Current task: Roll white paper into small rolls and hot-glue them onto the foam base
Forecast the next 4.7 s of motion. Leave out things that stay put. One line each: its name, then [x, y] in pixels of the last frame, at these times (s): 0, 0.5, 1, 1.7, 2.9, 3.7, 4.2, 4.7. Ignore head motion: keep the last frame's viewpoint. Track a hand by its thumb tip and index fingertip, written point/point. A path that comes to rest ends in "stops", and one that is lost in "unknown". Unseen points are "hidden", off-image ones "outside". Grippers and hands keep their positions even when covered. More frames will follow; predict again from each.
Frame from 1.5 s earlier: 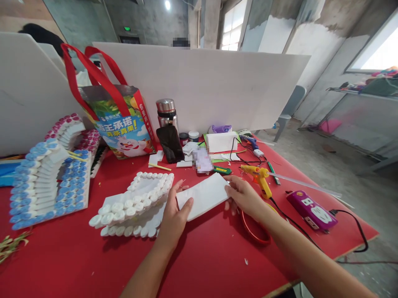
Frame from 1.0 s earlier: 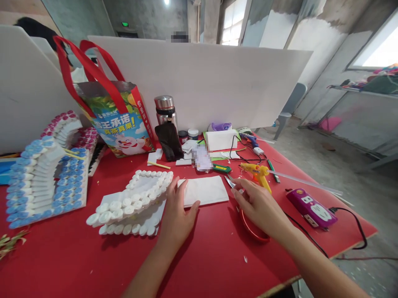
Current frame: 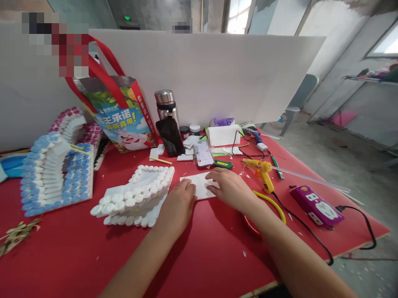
white tissue sheet: hidden [196, 184] [200, 173] [217, 151] [187, 198] stops
smartphone: [203, 154] [203, 154] [203, 154] hidden [201, 154] [208, 169] [211, 181] [211, 181]
left hand: [193, 195]/[197, 192] [192, 193]/[191, 199] [202, 201]/[208, 190] [201, 195]/[196, 173] [192, 188]/[190, 186] [191, 188]/[187, 181] [189, 186]/[185, 183] [189, 186]/[185, 184]
right hand: [210, 185]/[207, 183] [205, 186]/[207, 189] [213, 171]/[211, 174] [233, 155]/[233, 159] [194, 164]/[210, 144] [206, 176]/[219, 154] [236, 180]/[226, 161] [235, 188]/[220, 166]

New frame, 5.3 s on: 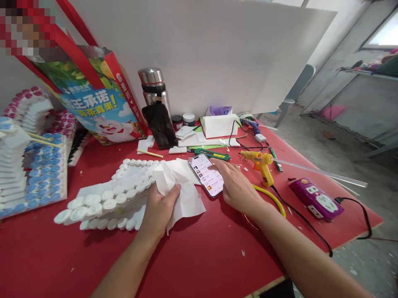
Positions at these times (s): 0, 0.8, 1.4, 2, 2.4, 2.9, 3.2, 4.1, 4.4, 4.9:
right hand: [229, 186]/[210, 162] [226, 189]/[203, 164] [247, 189]/[221, 168] [213, 175]/[190, 156] [222, 174]/[199, 151] [230, 189]/[206, 166] [231, 188]/[207, 164] [214, 197]/[215, 162] [214, 188]/[212, 158] [206, 194]/[202, 161]

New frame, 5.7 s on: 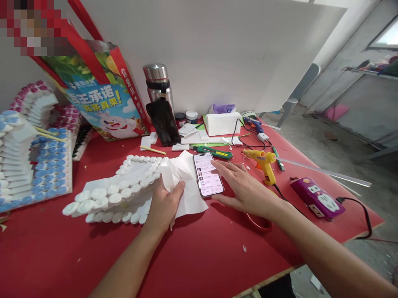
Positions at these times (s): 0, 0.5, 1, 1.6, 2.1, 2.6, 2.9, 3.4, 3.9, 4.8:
right hand: [215, 197]/[210, 163] [209, 188]/[207, 156] [211, 191]/[208, 159] [235, 185]/[227, 169] [234, 187]/[219, 179] [242, 191]/[226, 180] [243, 199]/[224, 187] [245, 195]/[227, 182] [230, 204]/[210, 191] [243, 194]/[225, 179]

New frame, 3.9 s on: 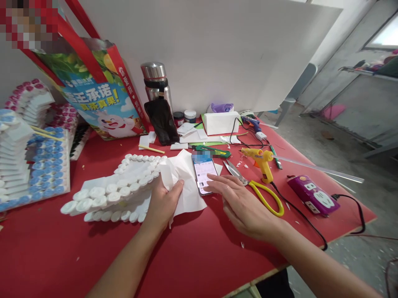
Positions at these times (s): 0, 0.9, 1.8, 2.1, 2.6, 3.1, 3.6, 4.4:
white tissue sheet: [184, 188] [184, 188] [184, 188] [181, 186] [178, 184] stops
left hand: [185, 178]/[182, 173] [184, 178]/[181, 174] [184, 178]/[181, 174] [183, 177]/[177, 172] [177, 176]/[172, 170] stops
right hand: [228, 201]/[209, 189] [241, 192]/[223, 177] [236, 190]/[222, 177] [223, 188]/[222, 168] [238, 188]/[224, 173] [230, 174]/[220, 161] [240, 198]/[219, 184] [195, 190]/[213, 158]

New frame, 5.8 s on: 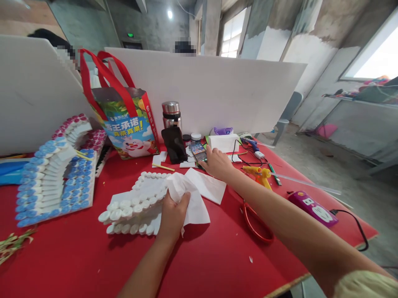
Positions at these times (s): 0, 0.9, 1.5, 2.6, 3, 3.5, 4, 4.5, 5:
white tissue sheet: [188, 199] [212, 202] [206, 194] [212, 201] [209, 192] [209, 190] [214, 196] [216, 199] [215, 216]
left hand: [192, 191]/[186, 185] [204, 196]/[202, 188] [193, 188]/[193, 188] [192, 191]/[193, 197] [200, 194]/[196, 185] [197, 190]/[199, 192] [199, 198]/[204, 193] [193, 204]/[206, 203] [220, 218]/[215, 227]
right hand: [200, 162]/[207, 149] [222, 175]/[221, 176] [219, 185]/[215, 183] [225, 175]/[224, 183] [226, 179]/[221, 173] [224, 186]/[217, 184] [233, 185]/[229, 184] [238, 189]/[233, 189] [235, 194]/[228, 200]

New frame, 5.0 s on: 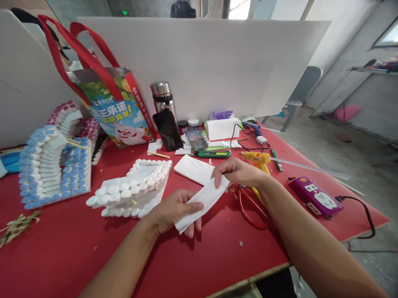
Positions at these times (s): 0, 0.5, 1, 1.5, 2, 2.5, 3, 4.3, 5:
stack of white tissues: [194, 169] [194, 169] [194, 169] [194, 169] [194, 169] [194, 169] [194, 169] [194, 169] [202, 153]
white tissue sheet: [203, 203] [193, 189] [189, 183] [184, 184] [195, 192] [201, 196] [202, 198] [178, 173] [184, 172]
scissors with red and yellow handles: [248, 199] [247, 195] [259, 196] [244, 212] [244, 215] [242, 218] [245, 219] [247, 193] [253, 201]
small white tissue piece: hidden hidden hidden hidden hidden hidden hidden [198, 212] [183, 191]
left hand: [206, 205]/[203, 213] [198, 191]/[195, 199] [194, 187]/[191, 192] [192, 182]/[191, 185] [202, 192]/[202, 195] [207, 196]/[208, 201] [209, 199]/[210, 205] [184, 189]/[191, 190] [189, 211]/[199, 205]
right hand: [225, 182]/[218, 187] [254, 206]/[250, 196] [253, 205]/[247, 191] [236, 223]/[227, 204] [236, 228]/[225, 206] [231, 234]/[226, 212] [231, 231]/[235, 221] [245, 191]/[249, 192] [217, 166]/[216, 164]

